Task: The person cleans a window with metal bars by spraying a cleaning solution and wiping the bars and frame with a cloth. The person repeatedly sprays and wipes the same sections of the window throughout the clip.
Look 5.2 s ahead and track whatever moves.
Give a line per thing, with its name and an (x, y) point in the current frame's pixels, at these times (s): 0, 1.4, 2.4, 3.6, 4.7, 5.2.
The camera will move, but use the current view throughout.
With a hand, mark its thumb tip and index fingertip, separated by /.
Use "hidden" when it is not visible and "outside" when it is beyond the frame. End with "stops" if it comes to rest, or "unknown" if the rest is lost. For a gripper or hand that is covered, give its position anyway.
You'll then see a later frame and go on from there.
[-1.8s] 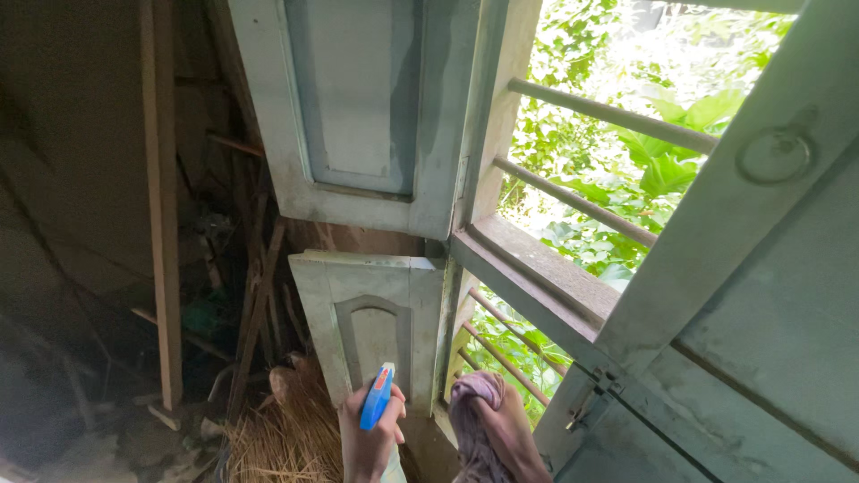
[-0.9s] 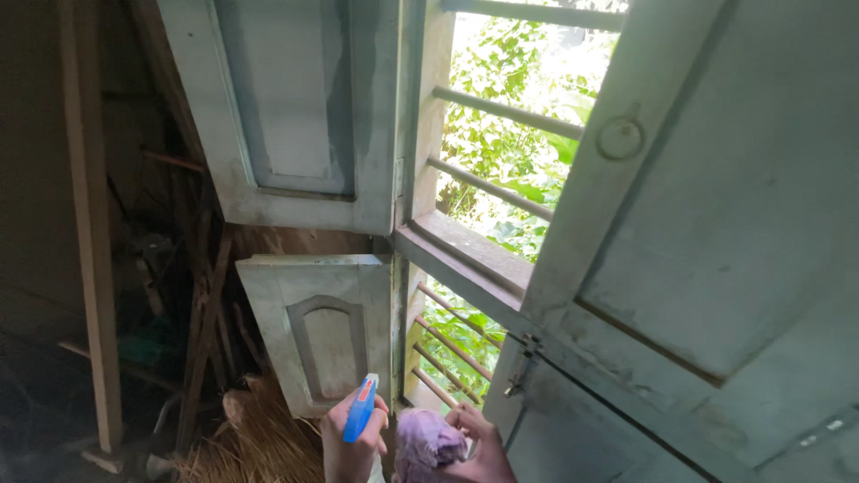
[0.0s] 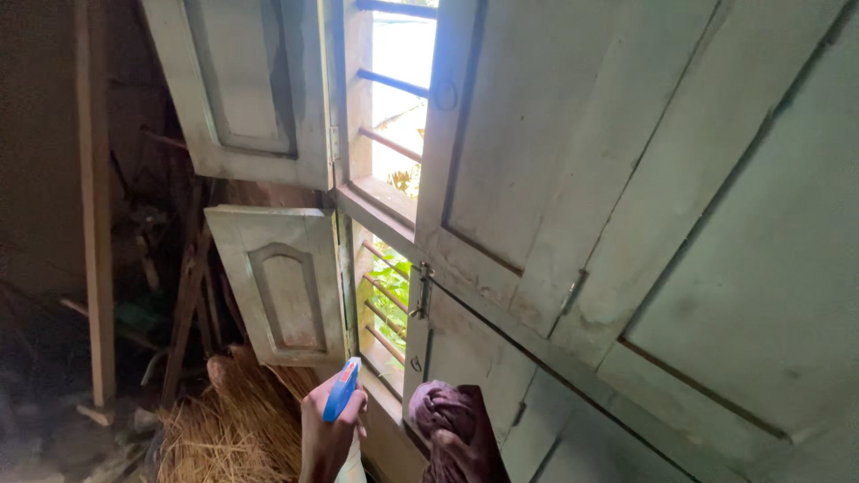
spray bottle with blue nozzle: (344, 409) (367, 462) (292, 466) (247, 447) outside outside
pink cloth: (448, 423) (501, 468) (413, 471) (398, 354) (353, 442) outside
small pale green folding window shutter: (523, 409) (523, 409) (523, 409) (519, 404) (484, 417) outside
left hand: (358, 389)/(362, 402) (391, 418)/(395, 394) (316, 396)/(324, 396) (267, 376)/(279, 374) (194, 435)/(218, 421) outside
right hand: (439, 436)/(446, 393) (546, 452)/(504, 401) (416, 417)/(416, 416) (411, 313)/(399, 313) (377, 395)/(346, 423) outside

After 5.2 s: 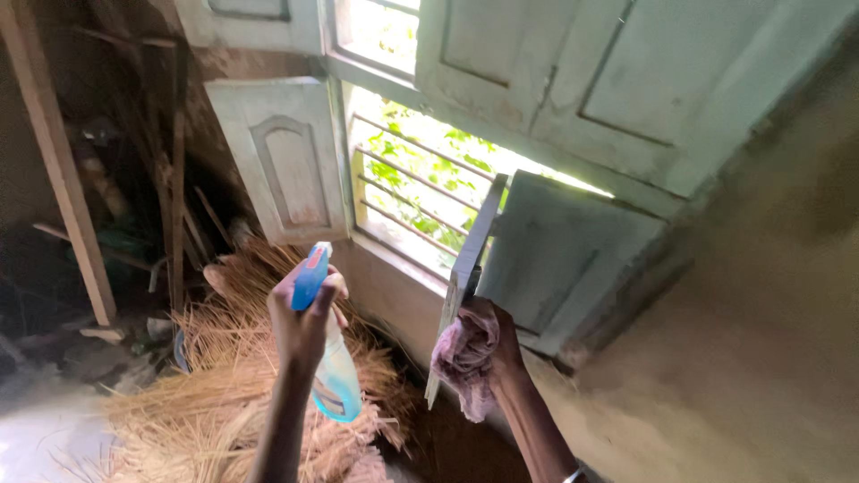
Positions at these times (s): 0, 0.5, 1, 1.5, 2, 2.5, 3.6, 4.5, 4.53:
spray bottle with blue nozzle: (329, 342) (378, 402) (439, 426) (439, 456) (487, 460) (460, 452) (453, 413) (469, 358) (467, 355)
pink cloth: (466, 357) (579, 448) outside outside (662, 450) (727, 476) outside (534, 403) (535, 399)
small pale green folding window shutter: (510, 268) (514, 306) (599, 381) (663, 424) (640, 423) (666, 433) (710, 463) stops
left hand: (333, 272)/(339, 269) (392, 337)/(394, 329) (468, 361)/(464, 359) (472, 394)/(467, 395) (521, 397)/(516, 399) (488, 395)/(486, 386) (463, 395)/(456, 381) (476, 346)/(471, 338) (473, 343)/(469, 336)
right hand: (475, 300)/(463, 310) (583, 369)/(564, 370) (804, 371)/(786, 361) (851, 404)/(855, 392) (680, 423)/(715, 406) (741, 446)/(773, 429) (590, 476)/(566, 461) (557, 399)/(550, 391) (558, 396)/(552, 388)

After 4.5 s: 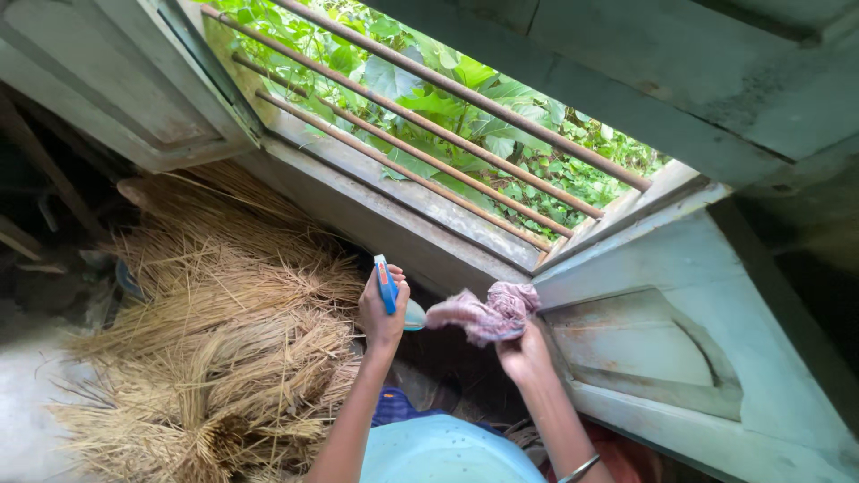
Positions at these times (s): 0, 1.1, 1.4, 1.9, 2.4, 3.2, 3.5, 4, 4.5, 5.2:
spray bottle with blue nozzle: (396, 297) (408, 214) (420, 195) (401, 176) (376, 173) (378, 182) (361, 191) (370, 197) (383, 191) (368, 181)
pink cloth: (494, 313) (517, 249) (546, 215) (594, 182) (589, 177) (491, 108) (419, 134) (484, 255) (540, 165) (541, 140)
left hand: (402, 280)/(396, 272) (414, 200)/(408, 196) (424, 181)/(416, 175) (412, 162)/(409, 157) (382, 162)/(383, 158) (384, 162)/(384, 157) (369, 173)/(366, 165) (375, 180)/(377, 173) (392, 176)/(396, 171) (372, 168)/(376, 162)
right hand: (519, 307)/(512, 298) (556, 239)/(546, 224) (584, 217)/(589, 211) (602, 164)/(636, 178) (603, 166)/(616, 171) (419, 67)/(428, 56) (403, 140)/(406, 111) (496, 275)/(510, 271) (568, 169)/(599, 157) (545, 133)/(574, 140)

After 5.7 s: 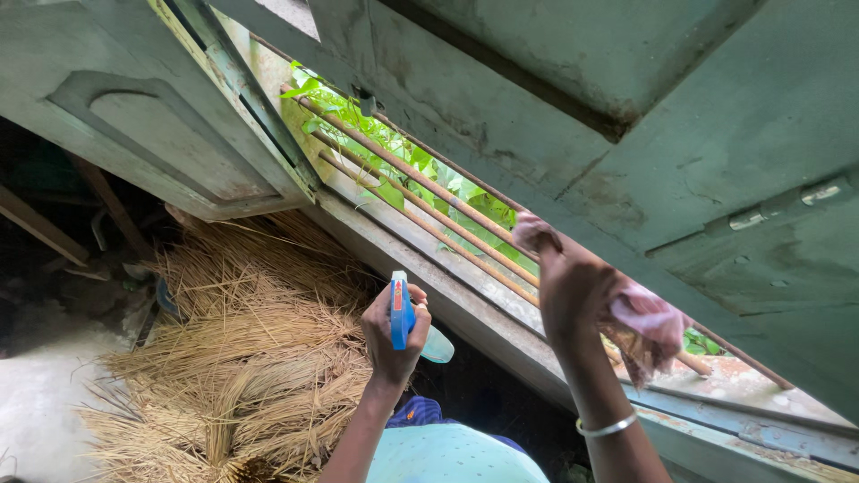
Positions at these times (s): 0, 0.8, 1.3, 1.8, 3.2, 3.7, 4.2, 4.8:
spray bottle with blue nozzle: (411, 322) (443, 296) (474, 307) (477, 322) (495, 333) (454, 293) (449, 294) (467, 314)
pink cloth: (627, 306) (551, 248) (611, 312) (627, 362) (643, 356) (610, 283) (510, 224) (586, 340)
left hand: (416, 308)/(420, 301) (454, 276)/(455, 268) (484, 290)/(486, 282) (496, 308)/(498, 298) (512, 312)/(511, 298) (471, 275)/(472, 262) (468, 278)/(468, 263) (484, 293)/(488, 283)
right hand: (542, 227)/(546, 222) (459, 198)/(462, 178) (581, 321)/(594, 302) (598, 376)/(672, 363) (656, 362)/(693, 344) (605, 284)/(642, 287) (496, 235)/(519, 196) (608, 362)/(641, 347)

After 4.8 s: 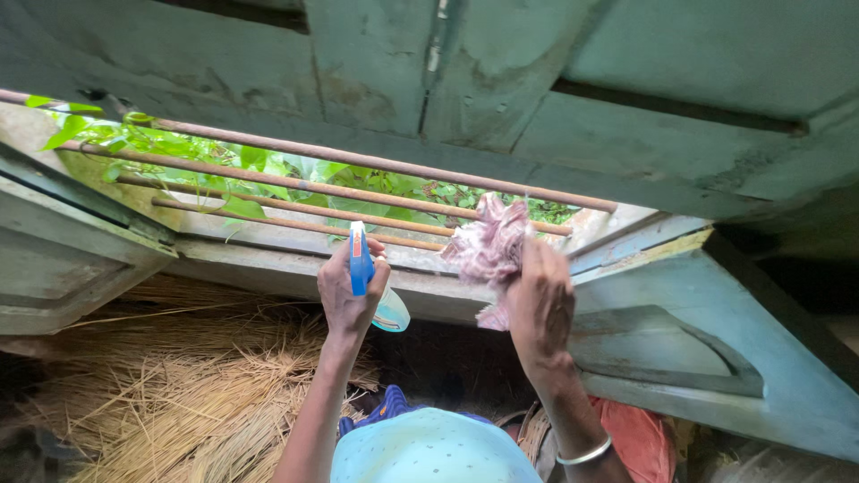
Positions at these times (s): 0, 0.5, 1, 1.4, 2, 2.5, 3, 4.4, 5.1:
spray bottle with blue nozzle: (374, 284) (397, 285) (396, 287) (402, 282) (390, 281) (376, 283) stops
pink cloth: (487, 251) (476, 297) (494, 292) (517, 304) (517, 271) (514, 283) (444, 271) (530, 257) (512, 275)
left hand: (379, 258)/(379, 248) (405, 261)/(403, 251) (402, 263)/(401, 254) (408, 259)/(408, 250) (397, 257)/(395, 247) (381, 258)/(379, 250) (378, 267)/(376, 257) (384, 265)/(384, 254) (384, 264)/(385, 252)
right hand: (512, 259)/(528, 232) (530, 276)/(531, 283) (512, 284)/(513, 285) (552, 260)/(562, 226) (518, 234)/(561, 191) (540, 237)/(609, 196) (446, 221)/(473, 196) (527, 234)/(601, 198) (531, 235)/(617, 207)

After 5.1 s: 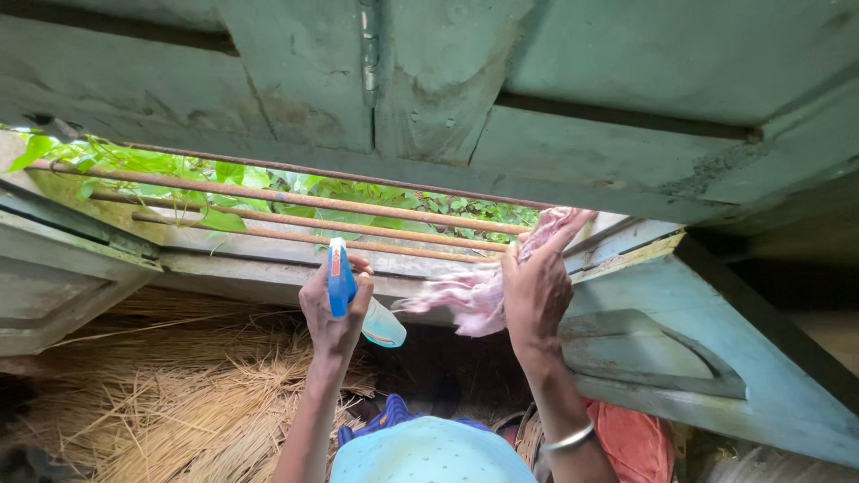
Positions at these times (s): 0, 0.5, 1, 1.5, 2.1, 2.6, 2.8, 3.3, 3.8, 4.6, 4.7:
spray bottle with blue nozzle: (360, 299) (331, 313) (310, 319) (324, 313) (316, 311) (312, 311) (315, 309) (323, 307) (325, 310) (349, 300) (365, 298)
pink cloth: (494, 284) (412, 272) (332, 267) (445, 250) (334, 267) (345, 246) (407, 260) (468, 261) (434, 295) (498, 318) (500, 315)
left hand: (363, 278)/(364, 265) (332, 288)/(331, 280) (308, 292)/(309, 282) (324, 289)/(323, 278) (317, 285)/(315, 276) (311, 284)/(309, 274) (314, 284)/(313, 273) (321, 283)/(322, 272) (324, 285)/(326, 271) (383, 212)/(380, 234) (400, 214)/(392, 238)
right hand: (513, 243)/(596, 213) (408, 242)/(456, 183) (313, 232)/(318, 151) (431, 240)/(486, 177) (315, 230)/(315, 152) (335, 230)/(343, 161) (399, 236)/(421, 186) (460, 233)/(489, 198) (465, 241)/(490, 191) (513, 271)/(525, 243) (512, 273)/(524, 246)

